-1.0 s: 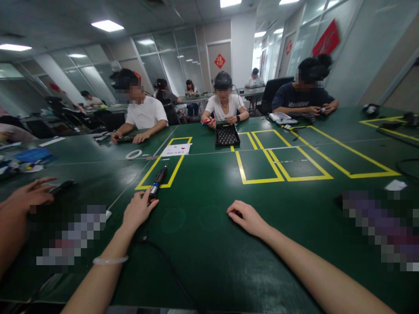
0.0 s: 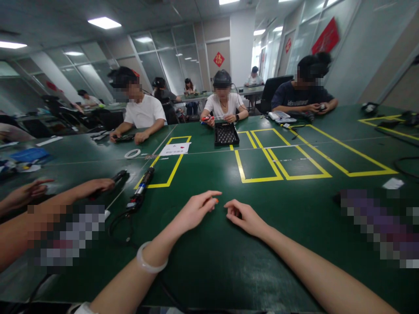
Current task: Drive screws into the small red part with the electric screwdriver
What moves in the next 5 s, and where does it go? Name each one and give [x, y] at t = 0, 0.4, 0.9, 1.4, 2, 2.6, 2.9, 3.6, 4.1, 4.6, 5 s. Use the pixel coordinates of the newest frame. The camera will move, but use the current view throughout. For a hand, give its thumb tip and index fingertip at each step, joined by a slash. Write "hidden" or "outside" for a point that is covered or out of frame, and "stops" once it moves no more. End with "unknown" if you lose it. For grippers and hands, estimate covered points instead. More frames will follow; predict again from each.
black and blue electric screwdriver: [141, 188] [141, 188] [141, 188] [141, 188] [142, 190] [176, 183] [213, 187] [229, 193] [228, 192] [189, 184] [154, 186]
left hand: [216, 201]/[222, 195] [227, 210]/[230, 199] [228, 211]/[229, 208] [221, 205]/[222, 199] [147, 202]/[139, 197] [180, 198]/[173, 189] [213, 207]/[210, 191] [225, 217]/[227, 197] [226, 211]/[224, 193] [188, 197]/[183, 186] [155, 196]/[149, 190]

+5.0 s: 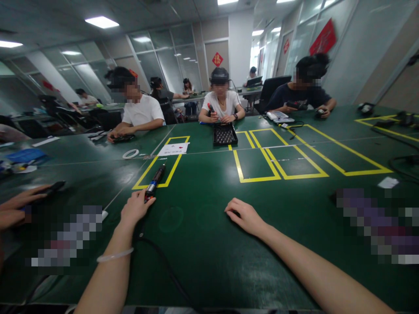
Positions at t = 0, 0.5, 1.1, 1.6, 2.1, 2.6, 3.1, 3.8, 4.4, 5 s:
black and blue electric screwdriver: [153, 187] [139, 188] [141, 187] [138, 189] [138, 189] [138, 189] [139, 186] [148, 186] [199, 186] [219, 190]
left hand: [154, 197]/[147, 190] [141, 198]/[133, 192] [147, 191]/[144, 190] [223, 214]/[230, 198] [226, 217]/[228, 208] [224, 210]/[226, 208] [161, 189]/[152, 181] [156, 197]/[147, 193] [203, 203]/[199, 188] [221, 212]/[218, 193]

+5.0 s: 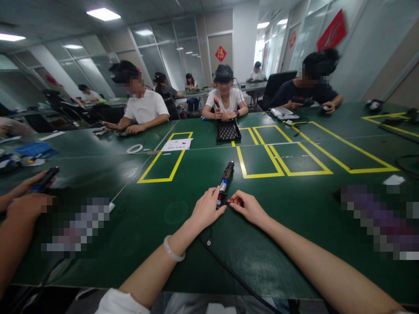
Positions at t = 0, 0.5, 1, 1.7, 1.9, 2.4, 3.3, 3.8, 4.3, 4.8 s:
black and blue electric screwdriver: [224, 184] [230, 187] [230, 187] [230, 186] [232, 185] [194, 182] [143, 182] [140, 185] stops
left hand: [225, 206]/[221, 187] [228, 209]/[228, 191] [227, 210]/[228, 189] [230, 208]/[227, 189] [227, 205]/[225, 188] [191, 198]/[187, 184] [147, 188]/[141, 190] [227, 204]/[229, 199] [229, 206]/[228, 203] [229, 208]/[231, 203]

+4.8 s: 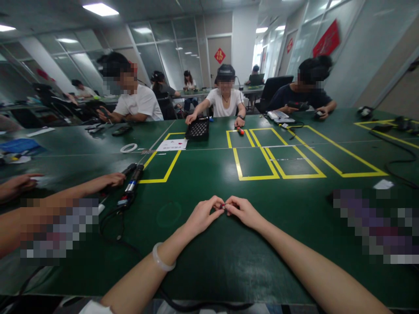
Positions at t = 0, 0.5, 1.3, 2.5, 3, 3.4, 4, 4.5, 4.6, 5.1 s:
black and blue electric screwdriver: [131, 186] [131, 186] [137, 184] [221, 188] [223, 189] [222, 187] [154, 182] [131, 185] stops
left hand: [224, 210]/[225, 206] [205, 193]/[206, 191] [146, 196]/[134, 193] [217, 212]/[218, 194] [222, 211]/[220, 195] [220, 207]/[220, 189] [156, 192]/[149, 184] [135, 195]/[127, 194] [133, 194]/[127, 197] [186, 188]/[188, 188]

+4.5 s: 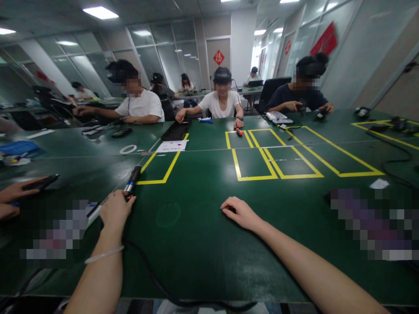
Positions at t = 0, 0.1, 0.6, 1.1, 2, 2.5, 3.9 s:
black and blue electric screwdriver: [131, 186] [131, 186] [131, 187] [131, 187] [131, 187] [131, 186] [222, 191]
left hand: [135, 196]/[126, 195] [132, 195]/[127, 198] [185, 189]/[188, 189] [221, 203]/[226, 198] [209, 200]/[211, 195] [141, 196]/[129, 192] [219, 214]/[222, 194]

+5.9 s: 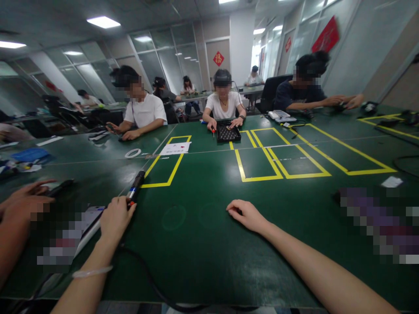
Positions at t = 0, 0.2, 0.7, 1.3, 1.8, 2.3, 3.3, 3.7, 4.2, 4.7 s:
black and blue electric screwdriver: [134, 192] [135, 190] [134, 192] [134, 192] [134, 192] [134, 192] [141, 192] [188, 188] [221, 189] [224, 191]
small red part: hidden hidden [225, 204] [227, 213] [228, 210] [227, 208] [225, 210] [225, 210] [229, 205] [226, 208]
left hand: [135, 202]/[129, 200] [135, 197]/[132, 199] [224, 206]/[230, 203] [228, 213]/[228, 209] [228, 214]/[229, 209] [223, 206]/[225, 203] [148, 206]/[140, 201] [191, 206]/[186, 193] [222, 213]/[220, 195] [225, 215]/[224, 196]
right hand: [231, 212]/[227, 213] [230, 211]/[228, 214] [230, 213]/[228, 207] [229, 214]/[230, 212] [230, 209]/[231, 210] [229, 212]/[229, 209] [228, 213]/[228, 211] [228, 213]/[228, 210] [231, 208]/[231, 206] [229, 212]/[228, 207]

